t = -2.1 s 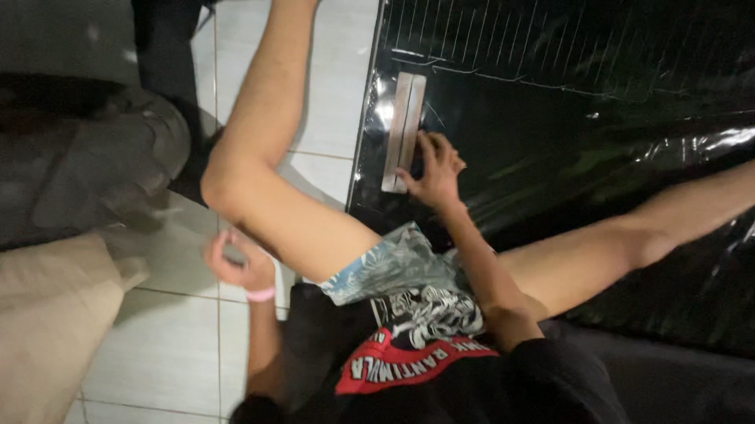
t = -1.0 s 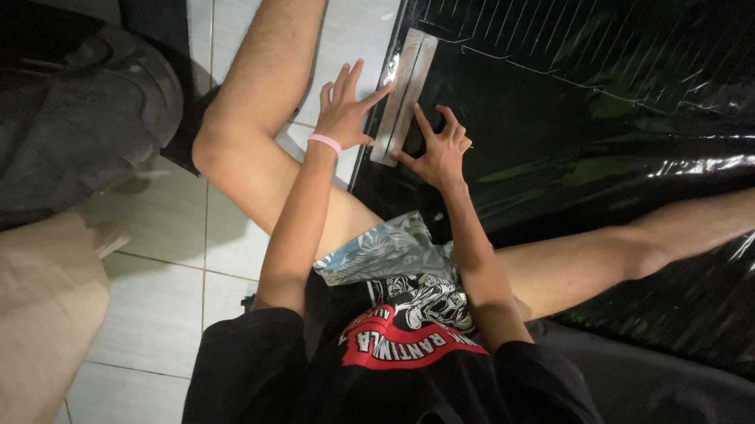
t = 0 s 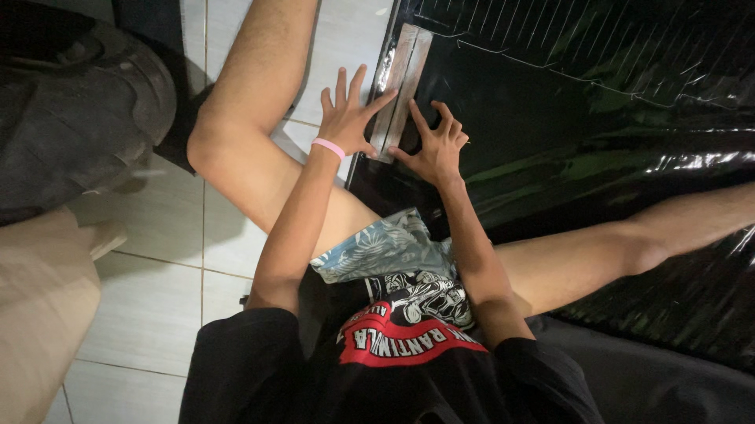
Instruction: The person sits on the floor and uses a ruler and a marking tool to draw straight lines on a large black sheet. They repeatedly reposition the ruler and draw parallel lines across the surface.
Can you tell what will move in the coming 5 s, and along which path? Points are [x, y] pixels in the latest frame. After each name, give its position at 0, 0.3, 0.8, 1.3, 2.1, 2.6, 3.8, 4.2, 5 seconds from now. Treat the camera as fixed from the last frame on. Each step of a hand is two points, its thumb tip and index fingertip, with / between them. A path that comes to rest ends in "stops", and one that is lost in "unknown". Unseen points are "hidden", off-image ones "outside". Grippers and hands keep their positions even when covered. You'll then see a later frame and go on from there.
wooden slotted ruler: [399, 94] [402, 89] [401, 79] [408, 88] [397, 93] [402, 94] [436, 101] stops
thin marking tool: hidden hidden hidden hidden hidden [402, 166] [476, 142] [472, 141] [475, 51]
left hand: [372, 160]/[394, 92] [398, 126]/[410, 84] [424, 109]/[433, 100] [402, 133]/[423, 105] [374, 152]/[407, 91] [377, 153]/[409, 93] [405, 163]/[440, 103] stops
right hand: [390, 155]/[411, 104] [405, 146]/[417, 102] [385, 129]/[371, 122] [397, 132]/[386, 119] [407, 159]/[397, 152] [423, 177]/[406, 164] [490, 150]/[482, 141] [485, 149]/[479, 142] [484, 65]/[481, 52]

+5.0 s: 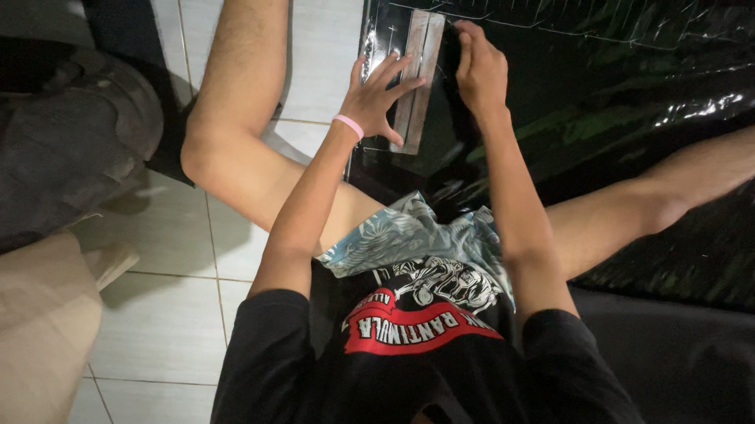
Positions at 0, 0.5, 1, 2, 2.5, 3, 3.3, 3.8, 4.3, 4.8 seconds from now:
wooden slotted ruler: [416, 82] [419, 83] [418, 84] [435, 84] stops
thin marking tool: [453, 24] [398, 159] [444, 70] [458, 116] [464, 116] [476, 94] [478, 28] [429, 159] [453, 115] [436, 148]
left hand: [397, 148]/[423, 82] [396, 147]/[425, 81] [401, 148]/[411, 65] [417, 152]/[442, 81] [416, 153]/[443, 82] [416, 152]/[442, 81] [416, 151]/[442, 80] [417, 151]/[447, 81] [418, 149]/[445, 76] [421, 152]/[437, 69]
right hand: [464, 37]/[459, 24] [419, 174]/[404, 161] [455, 94]/[444, 76] [480, 122]/[472, 113] [484, 122]/[475, 115] [494, 103]/[485, 92] [492, 43]/[486, 30] [454, 181]/[434, 166] [474, 138]/[460, 117] [452, 170]/[440, 148]

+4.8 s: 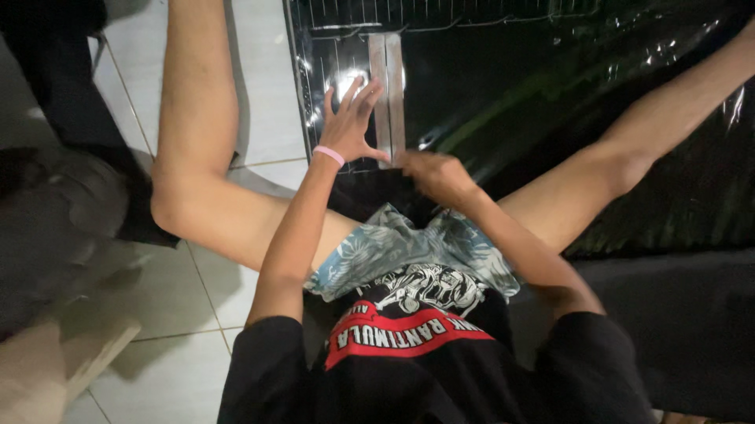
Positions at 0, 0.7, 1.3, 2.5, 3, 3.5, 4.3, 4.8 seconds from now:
wooden slotted ruler: [388, 100] [418, 89] [417, 89] [418, 89] [414, 88] [414, 90] [425, 87] [423, 85]
thin marking tool: [398, 160] [446, 121] [452, 105] [435, 80] [415, 160] [416, 66] [461, 110] [462, 109]
left hand: [387, 166]/[382, 86] [415, 156]/[425, 90] [416, 156]/[424, 87] [415, 156]/[425, 89] [410, 158]/[421, 88] [410, 158]/[403, 75] [419, 156]/[432, 87] [419, 155]/[431, 86]
right hand: [418, 177]/[401, 159] [468, 126]/[456, 118] [472, 110]/[463, 100] [451, 106]/[436, 87] [443, 166]/[423, 158] [429, 78]/[419, 67] [489, 115]/[477, 108] [487, 110]/[475, 105]

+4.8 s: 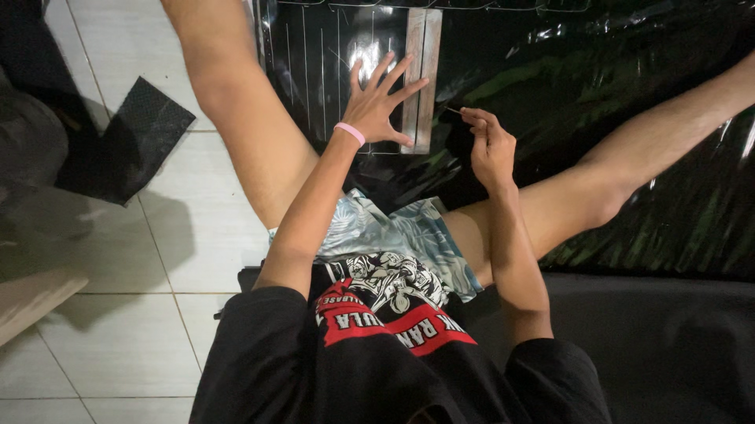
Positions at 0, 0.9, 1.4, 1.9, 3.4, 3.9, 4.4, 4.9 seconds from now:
wooden slotted ruler: [420, 81] [421, 82] [422, 78] [418, 79] [445, 76] stops
thin marking tool: [455, 111] [461, 25] [419, 159] [438, 88] [467, 103] [483, 49] [455, 147] [471, 139]
left hand: [408, 152]/[428, 83] [408, 153]/[429, 83] [407, 151]/[428, 81] [405, 149]/[423, 75] [432, 146]/[451, 75] stops
right hand: [480, 116]/[469, 109] [476, 39]/[469, 26] [445, 176]/[423, 164] [459, 99]/[446, 90] [490, 114]/[480, 102] [499, 61]/[490, 50] [471, 161]/[457, 139] [492, 150]/[473, 137]

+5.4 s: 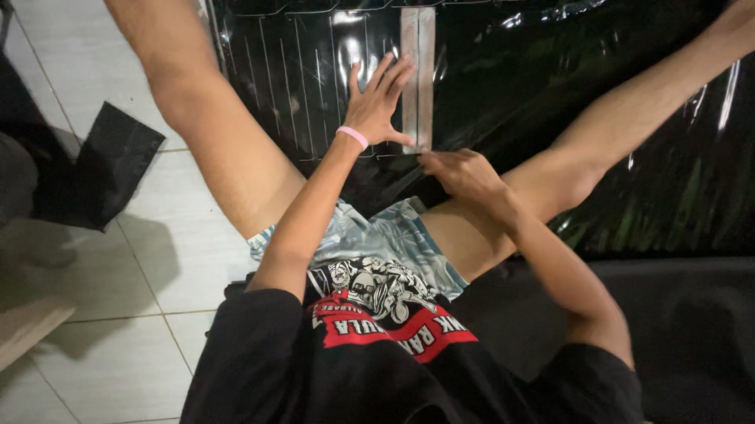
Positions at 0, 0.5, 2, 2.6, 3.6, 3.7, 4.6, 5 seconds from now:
wooden slotted ruler: [418, 80] [439, 79] [438, 78] [436, 76] [439, 74] [439, 76] [434, 74] [450, 79]
thin marking tool: [420, 155] [462, 104] [468, 30] [456, 140] [454, 131] [452, 159] [443, 55] [483, 69]
left hand: [412, 152]/[411, 65] [432, 148]/[444, 73] [432, 146]/[446, 76] [430, 145]/[445, 68] [433, 144]/[448, 67] [433, 144]/[449, 67] [430, 145]/[424, 55] [444, 148]/[460, 70]
right hand: [443, 160]/[426, 148] [485, 111]/[472, 102] [487, 43]/[477, 31] [468, 150]/[460, 137] [464, 151]/[453, 134] [467, 169]/[456, 156] [453, 76]/[446, 67] [510, 79]/[494, 73]

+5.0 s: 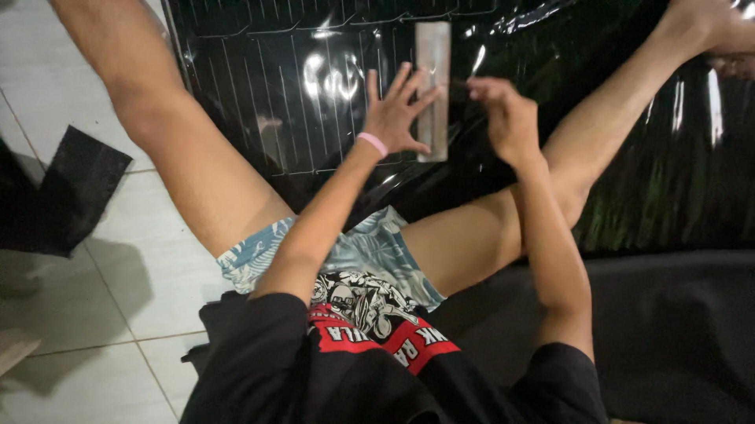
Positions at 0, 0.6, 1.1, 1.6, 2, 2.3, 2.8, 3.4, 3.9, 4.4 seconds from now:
wooden slotted ruler: [433, 92] [440, 80] [439, 78] [440, 78] [440, 78] [443, 80] [439, 83] [440, 83] [438, 85] [448, 82]
thin marking tool: [464, 84] [484, 96] [475, 79] [473, 80] [475, 81] [476, 67] [459, 20] [440, 155] [459, 49] [476, 89]
left hand: [429, 159]/[442, 84] [437, 149]/[447, 75] [439, 146]/[447, 71] [438, 147]/[447, 72] [439, 146]/[449, 73] [438, 143]/[452, 71] [436, 149]/[448, 74] [433, 143]/[449, 71] [434, 145]/[432, 62] [445, 143]/[451, 52]
right hand: [490, 93]/[474, 87] [518, 96]/[500, 91] [512, 82]/[496, 76] [506, 80]/[492, 75] [507, 81]/[492, 76] [505, 70]/[491, 64] [472, 33]/[465, 19] [459, 162]/[445, 153] [473, 61]/[457, 51] [499, 105]/[488, 96]

